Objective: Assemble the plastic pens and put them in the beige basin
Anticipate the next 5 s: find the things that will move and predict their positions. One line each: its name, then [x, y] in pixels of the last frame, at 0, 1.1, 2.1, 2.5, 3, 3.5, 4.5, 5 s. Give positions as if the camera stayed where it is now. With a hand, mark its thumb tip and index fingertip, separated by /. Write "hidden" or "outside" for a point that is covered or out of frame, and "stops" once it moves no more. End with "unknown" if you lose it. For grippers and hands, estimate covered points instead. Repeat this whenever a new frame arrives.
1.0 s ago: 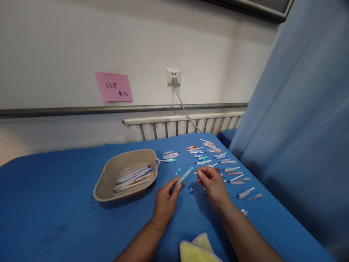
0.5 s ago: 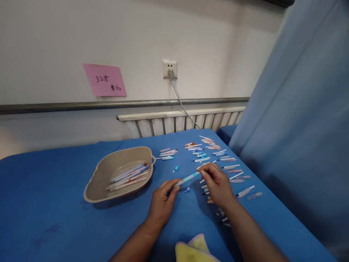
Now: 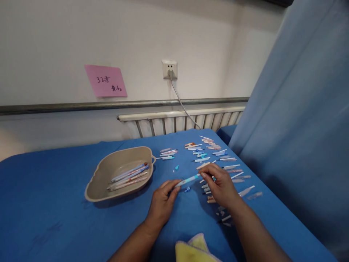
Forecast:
light blue pen with teal end: [188, 180] [184, 182] [185, 183] [188, 185] [186, 196] [182, 196] [172, 185] [182, 188]
small white pen plunger: hidden [205, 170] [197, 173] [195, 175] [192, 176] [190, 178] [178, 168] hidden
dark blue pen topper: [188, 189] [188, 189] [188, 189] hidden hidden hidden [187, 189] [194, 178]
left hand: [180, 188]/[184, 184] [181, 188]/[182, 184] [183, 191]/[185, 186] [188, 195]/[190, 193] [189, 195]/[194, 195] [186, 194]/[191, 192] [174, 185]/[178, 183] [184, 191]/[186, 190]
right hand: [204, 175]/[200, 177] [204, 169]/[202, 169] [201, 175]/[195, 173] [201, 176]/[195, 173] [198, 177]/[194, 171] [193, 181]/[188, 176] [191, 189]/[187, 188] [197, 177]/[194, 173]

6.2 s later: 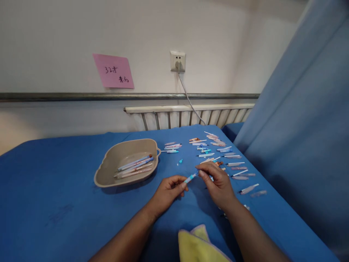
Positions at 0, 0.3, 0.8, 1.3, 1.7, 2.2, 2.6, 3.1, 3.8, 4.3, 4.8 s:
light blue pen with teal end: [186, 182] [187, 184] [185, 185] [173, 189] [170, 189] [183, 185] [183, 185] [184, 186] [183, 183] [183, 182] [185, 184]
small white pen plunger: hidden [195, 176] [192, 178] [182, 170] [180, 170] [191, 176] hidden hidden [188, 174] [194, 170] [192, 177]
dark blue pen topper: [198, 173] [198, 173] [198, 173] [194, 179] [190, 183] stops
teal pen topper: [181, 161] [181, 161] [181, 161] [181, 161] [186, 164] [195, 169] [192, 171] [192, 172] [198, 177] [200, 177] [203, 176]
left hand: [189, 185]/[191, 184] [190, 186]/[193, 179] [189, 185]/[192, 177] [180, 177]/[185, 171] [178, 176]/[182, 170] [188, 183]/[191, 176] [188, 181]/[191, 175] [189, 182]/[192, 176] [187, 180]/[187, 180] [188, 181]/[186, 180] [189, 184]/[188, 183]
right hand: [202, 172]/[195, 169] [202, 173]/[194, 168] [201, 171]/[197, 167] [188, 176]/[184, 174] [179, 167]/[177, 167] [198, 169]/[197, 165] [195, 170]/[194, 166] [194, 171]/[193, 167] [189, 175]/[189, 175] [196, 170]/[194, 172] [196, 177]/[193, 180]

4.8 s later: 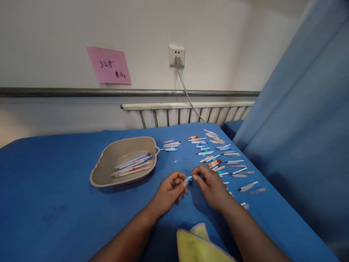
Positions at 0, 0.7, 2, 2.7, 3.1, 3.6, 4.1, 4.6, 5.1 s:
light blue pen with teal end: [185, 183] [185, 185] [184, 184] [185, 184] [185, 185] [185, 185] [186, 187] [185, 185] [178, 198]
teal pen topper: [202, 175] [202, 176] [200, 173] [194, 174] [195, 173] [193, 175] [192, 179] [193, 175] [191, 172]
right hand: [195, 176]/[192, 179] [193, 177]/[193, 181] [199, 171]/[197, 167] [196, 172]/[194, 170] [196, 171]/[195, 169] [193, 175]/[192, 171] [192, 178]/[194, 179] [197, 173]/[191, 170] [196, 173]/[193, 176]

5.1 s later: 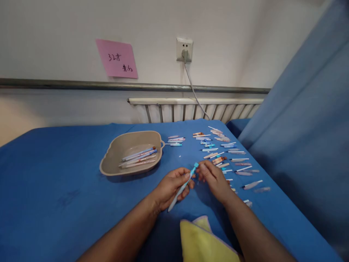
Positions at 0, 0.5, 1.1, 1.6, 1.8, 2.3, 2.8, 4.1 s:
light blue pen with teal end: [182, 189] [182, 196] [182, 194] [182, 189] [183, 187] [145, 141] [141, 153] [136, 156]
teal pen topper: [196, 166] [197, 175] [195, 172] [195, 166] [195, 164] [156, 132] [152, 148] [153, 148]
left hand: [192, 174]/[192, 178] [194, 179]/[195, 183] [193, 178]/[193, 181] [192, 175]/[191, 178] [192, 174]/[190, 176] [153, 140]/[152, 142] [147, 152]/[145, 154] [185, 146]/[183, 141]
right hand: [200, 166]/[197, 170] [196, 169]/[201, 176] [197, 167]/[194, 168] [201, 163]/[195, 161] [202, 163]/[195, 162] [198, 166]/[193, 166] [197, 167]/[193, 167] [208, 157]/[201, 157]

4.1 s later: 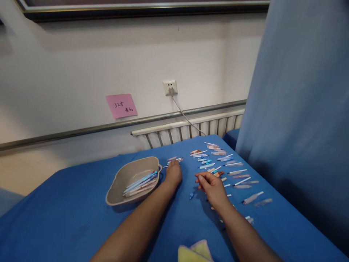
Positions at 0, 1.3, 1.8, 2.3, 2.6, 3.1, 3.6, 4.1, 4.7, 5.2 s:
white ink refill: [167, 168] [167, 168] [180, 167] [196, 166] [205, 180] [195, 182] [196, 181] [196, 181] [194, 184] [194, 186]
left hand: [184, 166]/[182, 162] [171, 189]/[176, 188] [172, 190]/[176, 189] [183, 190]/[191, 185] [188, 188]/[191, 189] [181, 189]/[180, 188] [183, 189]/[182, 187] [182, 188]/[182, 187] [184, 190]/[183, 188] [184, 191]/[182, 184]
right hand: [199, 176]/[196, 176] [178, 170]/[177, 168] [173, 169]/[174, 164] [187, 167]/[188, 169] [206, 174]/[200, 179] [195, 181]/[192, 184] [195, 180]/[194, 183] [196, 180]/[194, 183] [190, 184]/[190, 187] [187, 186]/[188, 188]

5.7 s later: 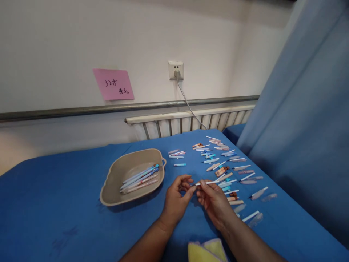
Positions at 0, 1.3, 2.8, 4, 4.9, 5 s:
white ink refill: [207, 183] [231, 169] [213, 179] [212, 179] [201, 190] [200, 192]
translucent pale blue pen barrel: [173, 151] [173, 151] [179, 183] [190, 190] [192, 203] [192, 204]
left hand: [195, 188]/[192, 177] [188, 160]/[187, 155] [181, 190]/[176, 185] [188, 194]/[183, 191] [194, 204]/[195, 206] [195, 204]/[195, 207]
right hand: [201, 183]/[200, 183] [224, 165]/[221, 167] [206, 179]/[204, 181] [202, 183]/[201, 186] [206, 182]/[204, 181] [203, 184]/[202, 184]

